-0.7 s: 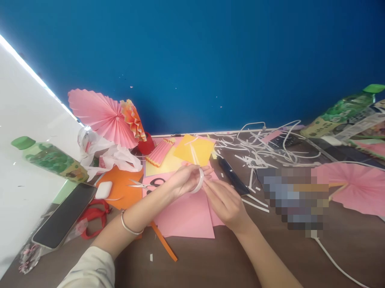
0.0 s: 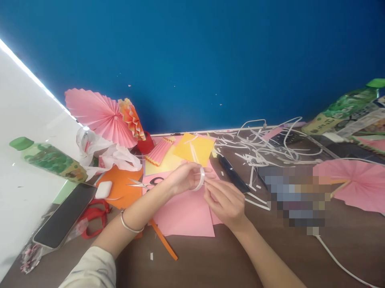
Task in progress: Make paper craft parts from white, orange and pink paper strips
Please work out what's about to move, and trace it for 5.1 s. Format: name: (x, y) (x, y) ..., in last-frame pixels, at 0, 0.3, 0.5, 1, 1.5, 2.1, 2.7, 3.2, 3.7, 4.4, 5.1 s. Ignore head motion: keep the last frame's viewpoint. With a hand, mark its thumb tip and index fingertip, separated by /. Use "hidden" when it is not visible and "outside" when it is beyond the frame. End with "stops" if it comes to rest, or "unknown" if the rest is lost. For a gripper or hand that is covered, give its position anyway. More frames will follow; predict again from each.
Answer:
white tape roll: (197, 178) (196, 171) (196, 172) (191, 169) (190, 160) (186, 157) (180, 153) (169, 143) (164, 139) (172, 140) (167, 134)
white tape strip: hidden hidden hidden (214, 180) (228, 167) (228, 164) (214, 162) (197, 163) (194, 162) (192, 167) (193, 168)
left hand: (201, 167)/(203, 168) (201, 181)/(204, 161) (200, 184)/(204, 162) (206, 186)/(203, 159) (201, 172)/(202, 165) (181, 168)/(199, 160) (182, 145)/(188, 138) (178, 137)/(179, 138) (178, 136)/(177, 131) (181, 147)/(185, 138) (172, 138)/(175, 132)
right hand: (209, 187)/(202, 186) (212, 186)/(207, 184) (213, 185)/(209, 182) (227, 181)/(223, 180) (253, 177)/(251, 175) (263, 177)/(262, 173) (243, 176)/(242, 174) (230, 185)/(227, 184) (213, 180)/(214, 177) (201, 185)/(201, 176) (207, 185)/(206, 190)

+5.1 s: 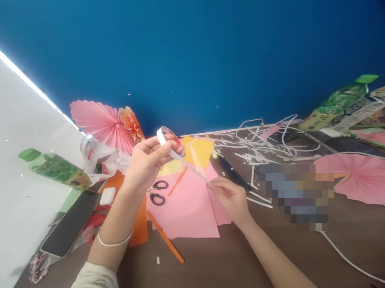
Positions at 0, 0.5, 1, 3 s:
white tape roll: (167, 139) (164, 148) (161, 154) (122, 182)
white tape strip: (194, 170) (209, 187) (226, 162) (226, 162)
right hand: (208, 186)/(207, 191) (216, 192)/(216, 198) (235, 172)/(232, 174) (224, 172)/(237, 159)

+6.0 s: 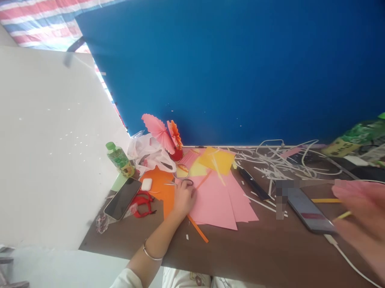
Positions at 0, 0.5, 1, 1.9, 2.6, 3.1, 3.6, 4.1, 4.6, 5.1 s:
white tape strip: hidden (239, 184) (244, 193) (225, 174) (214, 194) (200, 179) (210, 181) (225, 180) (221, 186) (214, 190)
thin orange paper strip: (203, 180) (203, 180) (203, 180) (203, 180) (203, 180) (203, 180) (203, 180) (203, 180) (208, 178) (213, 177)

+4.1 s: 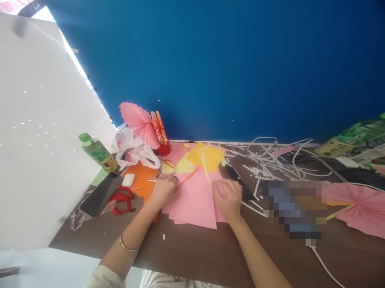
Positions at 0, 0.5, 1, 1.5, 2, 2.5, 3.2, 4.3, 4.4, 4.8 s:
white tape strip: (208, 178) (204, 185) (195, 189) (199, 190) (198, 190) (199, 189) (197, 189) (210, 189) stops
thin orange paper strip: (188, 177) (193, 175) (198, 174) (195, 186) (195, 188) (196, 187) (195, 185) (191, 180) stops
left hand: (176, 188)/(175, 185) (184, 183)/(185, 183) (191, 183)/(191, 184) (191, 188)/(195, 187) (190, 191)/(194, 188) (191, 191)/(195, 189) (193, 188)/(194, 190) (185, 163)/(183, 164) stops
right hand: (214, 183)/(212, 184) (206, 186)/(205, 187) (202, 190)/(202, 191) (202, 189)/(202, 191) (200, 189)/(201, 192) (201, 188)/(201, 191) (200, 190)/(201, 193) (209, 185)/(207, 187) stops

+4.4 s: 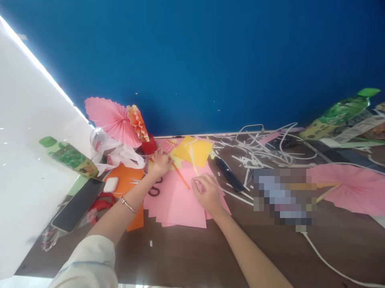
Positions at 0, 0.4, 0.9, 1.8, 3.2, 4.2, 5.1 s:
white tape strip: (196, 185) (197, 185) (198, 184) (184, 183) (217, 207) (186, 181) (186, 181)
thin orange paper strip: (181, 176) (181, 175) (181, 173) (176, 178) (185, 186) (175, 177) (175, 177)
left hand: (172, 160)/(170, 162) (170, 159)/(170, 160) (170, 158)/(170, 159) (174, 176)/(166, 175) (174, 175)/(166, 176) (174, 175)/(169, 177) (174, 176)/(169, 177)
right hand: (195, 181)/(193, 184) (195, 182)/(193, 184) (197, 181)/(195, 183) (187, 183)/(188, 187) (223, 174)/(218, 187) (183, 181)/(184, 180) (184, 180)/(184, 180)

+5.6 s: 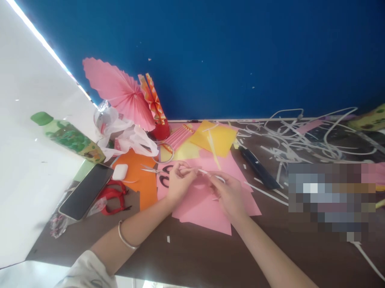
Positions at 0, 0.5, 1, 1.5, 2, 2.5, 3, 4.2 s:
thin orange paper strip: (197, 170) (197, 170) (203, 170) (216, 171) (215, 170) (209, 171) (206, 170) (203, 171)
left hand: (198, 169)/(187, 168) (198, 168)/(186, 169) (201, 170)/(199, 170) (198, 168)/(195, 172) (198, 168)/(197, 173) (203, 171)/(206, 171) stops

